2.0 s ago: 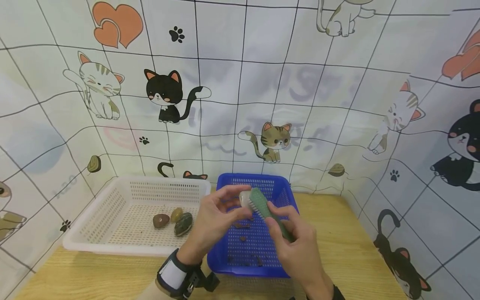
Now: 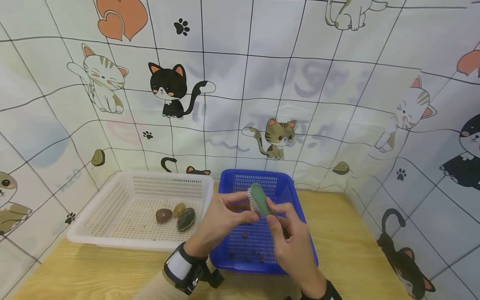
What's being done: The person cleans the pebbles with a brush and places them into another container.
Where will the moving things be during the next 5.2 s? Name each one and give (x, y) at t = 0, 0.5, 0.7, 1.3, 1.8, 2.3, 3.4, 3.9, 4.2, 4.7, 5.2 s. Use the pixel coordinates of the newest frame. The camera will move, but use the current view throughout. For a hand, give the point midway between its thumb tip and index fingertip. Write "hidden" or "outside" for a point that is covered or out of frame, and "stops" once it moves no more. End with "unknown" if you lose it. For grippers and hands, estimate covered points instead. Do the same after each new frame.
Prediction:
green scrub brush: (265, 210) (261, 213) (266, 210) (261, 214) (270, 209) (263, 212) (272, 209) (271, 207) (276, 207) (280, 213) (283, 213)
pale grey-white pebble: (246, 195) (245, 195) (245, 195) (246, 196) (253, 201) hidden (254, 202) (258, 210) (245, 206) (208, 195) (177, 182)
left hand: (263, 202) (257, 194) (263, 202) (259, 197) (261, 198) (261, 203) (261, 202) (264, 211) (252, 207) (215, 199) (185, 187)
right hand: (269, 211) (266, 213) (269, 210) (264, 215) (273, 210) (268, 213) (275, 211) (273, 207) (279, 207) (284, 212) (286, 213)

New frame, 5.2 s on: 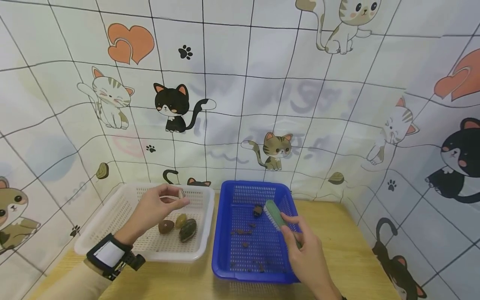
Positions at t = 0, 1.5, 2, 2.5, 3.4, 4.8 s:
green scrub brush: (281, 223) (280, 226) (279, 223) (277, 221) (299, 211) (310, 210)
pale grey-white pebble: (181, 194) hidden (154, 221) stops
left hand: (188, 198) (155, 218) (168, 207) (206, 197) (261, 207) (263, 212)
right hand: (284, 222) (282, 223) (282, 221) (280, 218) (302, 210) (313, 207)

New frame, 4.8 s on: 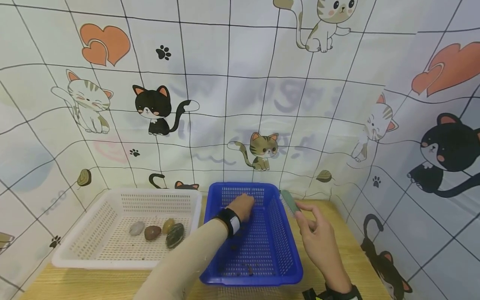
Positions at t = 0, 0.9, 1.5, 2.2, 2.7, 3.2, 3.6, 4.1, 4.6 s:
green scrub brush: (295, 210) (294, 210) (285, 212) (263, 224) (258, 226) (260, 223) (257, 226) stops
dark brown striped pebble: hidden (248, 196) (244, 199) (241, 217) (241, 225) (240, 219) (238, 219) (239, 224) (240, 225)
left hand: (252, 213) (256, 198) (250, 198) (249, 215) (249, 220) (248, 218) (246, 217) (247, 219) (248, 221)
right hand: (299, 207) (296, 207) (289, 210) (266, 221) (259, 225) (262, 223) (259, 225) stops

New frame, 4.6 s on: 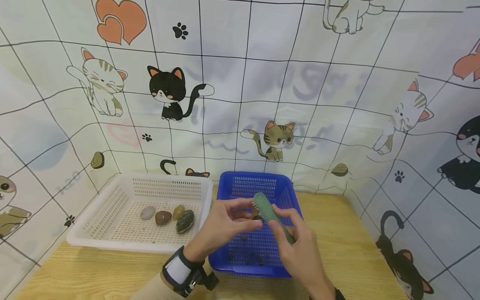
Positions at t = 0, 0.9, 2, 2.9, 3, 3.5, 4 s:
dark brown striped pebble: (256, 214) (255, 211) (255, 204) (250, 205) stops
left hand: (263, 211) (261, 208) (258, 202) stops

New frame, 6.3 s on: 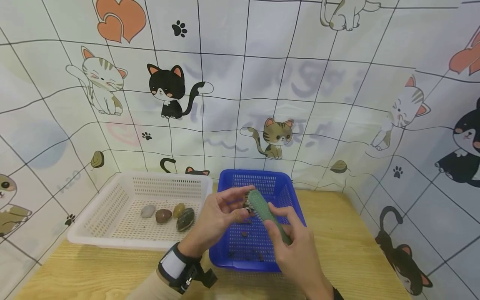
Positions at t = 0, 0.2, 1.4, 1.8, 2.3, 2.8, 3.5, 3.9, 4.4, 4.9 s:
green scrub brush: (268, 216) (270, 215) (277, 212) (276, 212) (274, 212) (275, 211) (271, 215) stops
dark brown striped pebble: (248, 205) (253, 212) (251, 203) (248, 197) (244, 194) (243, 196) (247, 203) stops
left hand: (256, 201) (260, 208) (257, 202) (251, 195) (249, 192) (250, 195) (256, 202) stops

